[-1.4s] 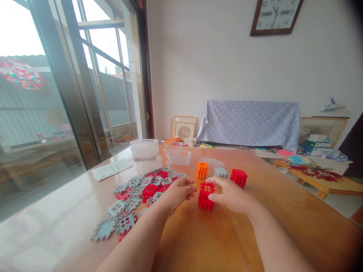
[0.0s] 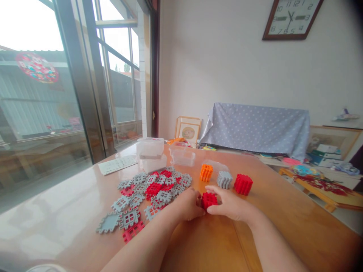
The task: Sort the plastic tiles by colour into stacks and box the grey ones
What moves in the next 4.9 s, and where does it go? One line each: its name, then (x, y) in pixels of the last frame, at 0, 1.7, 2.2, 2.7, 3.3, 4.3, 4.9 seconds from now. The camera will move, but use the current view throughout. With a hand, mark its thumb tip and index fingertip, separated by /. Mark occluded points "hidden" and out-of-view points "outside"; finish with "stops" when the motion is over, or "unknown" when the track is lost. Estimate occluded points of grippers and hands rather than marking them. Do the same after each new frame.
left hand: (204, 214)/(200, 208) (200, 206)/(199, 213) (201, 204)/(201, 211) (201, 203)/(202, 208) (193, 175)/(199, 178) (201, 176)/(207, 178) (196, 176)/(206, 177)
right hand: (209, 210)/(205, 188) (224, 216)/(228, 215) (224, 210)/(228, 212) (225, 208)/(227, 209) (230, 176)/(217, 180) (225, 175)/(209, 175) (224, 175)/(210, 176)

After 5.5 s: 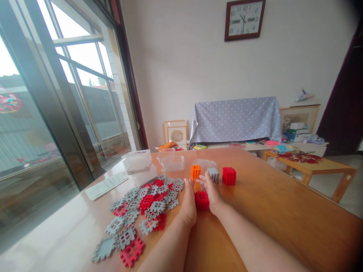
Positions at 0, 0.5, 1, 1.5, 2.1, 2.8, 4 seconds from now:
left hand: (185, 180)/(192, 178) (185, 181)/(192, 180) (185, 181)/(194, 179) (185, 180)/(194, 179) (183, 180)/(194, 179) (176, 182)/(176, 178) unknown
right hand: (208, 174)/(199, 176) (209, 172)/(199, 175) (208, 172)/(198, 175) (207, 172)/(199, 174) (208, 171)/(198, 174) (203, 175)/(206, 185) (205, 174)/(206, 184)

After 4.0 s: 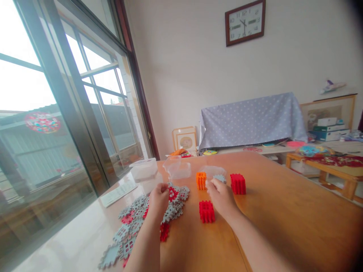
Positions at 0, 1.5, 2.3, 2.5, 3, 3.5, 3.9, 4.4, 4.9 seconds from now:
red plastic tile: hidden (198, 190) (206, 204) stops
right hand: (207, 182)/(210, 193) (197, 197)/(195, 182) (211, 211)/(204, 197) (211, 212)/(205, 198) (212, 210)/(206, 196) (211, 212)/(205, 198) (209, 200)/(206, 192) (207, 195)/(205, 191) (206, 195)/(204, 190)

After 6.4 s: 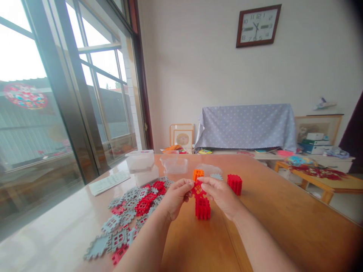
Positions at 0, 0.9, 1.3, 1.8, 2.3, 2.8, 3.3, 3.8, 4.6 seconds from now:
red plastic tile: (198, 189) (200, 186) (202, 198) (202, 201) stops
left hand: (194, 185)/(193, 186) (195, 191)/(194, 189) (193, 190)/(191, 191) (191, 195)/(190, 194) (193, 202)/(194, 200) (190, 197)/(191, 196) (182, 187)/(184, 186) (146, 225)/(138, 205) (161, 202)/(159, 203)
right hand: (203, 184)/(198, 180) (201, 195)/(199, 179) (207, 209)/(201, 189) (209, 210)/(202, 191) (210, 209)/(201, 193) (207, 193)/(203, 185) (200, 188)/(203, 195) stops

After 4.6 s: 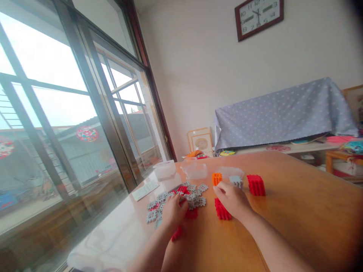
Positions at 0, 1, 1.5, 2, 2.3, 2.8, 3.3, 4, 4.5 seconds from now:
orange plastic tile: hidden hidden (188, 192) (207, 182) (211, 179) (213, 177) (213, 178) (210, 174) (214, 172)
left hand: (186, 203)/(184, 204) (185, 209)/(181, 203) (189, 189)/(187, 188) (207, 185)/(204, 180) (208, 183)/(202, 181) (216, 188)/(210, 178) (215, 189)/(211, 177) (209, 181)/(208, 173) (212, 177)/(212, 170)
right hand: (216, 188)/(221, 197) (239, 171)/(235, 175) (222, 178)/(220, 184) (216, 186)/(216, 187) (218, 184)/(218, 184) (219, 185)/(219, 185) (222, 178)/(219, 183) (235, 170)/(232, 175) (240, 170)/(238, 173)

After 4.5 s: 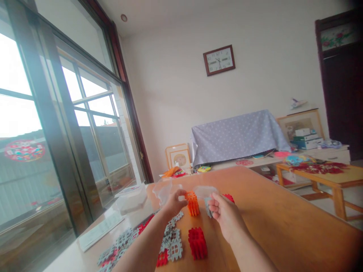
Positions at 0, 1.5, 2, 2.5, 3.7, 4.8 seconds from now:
left hand: (187, 203)/(187, 195) (191, 201)/(189, 193) (179, 197)/(179, 191) (181, 228)/(178, 225) (157, 236)/(162, 224) (156, 227)/(158, 219)
right hand: (213, 194)/(212, 197) (215, 194)/(215, 197) (214, 194)/(214, 197) (212, 198)/(212, 201) (215, 206)/(216, 207) (202, 203)/(207, 208)

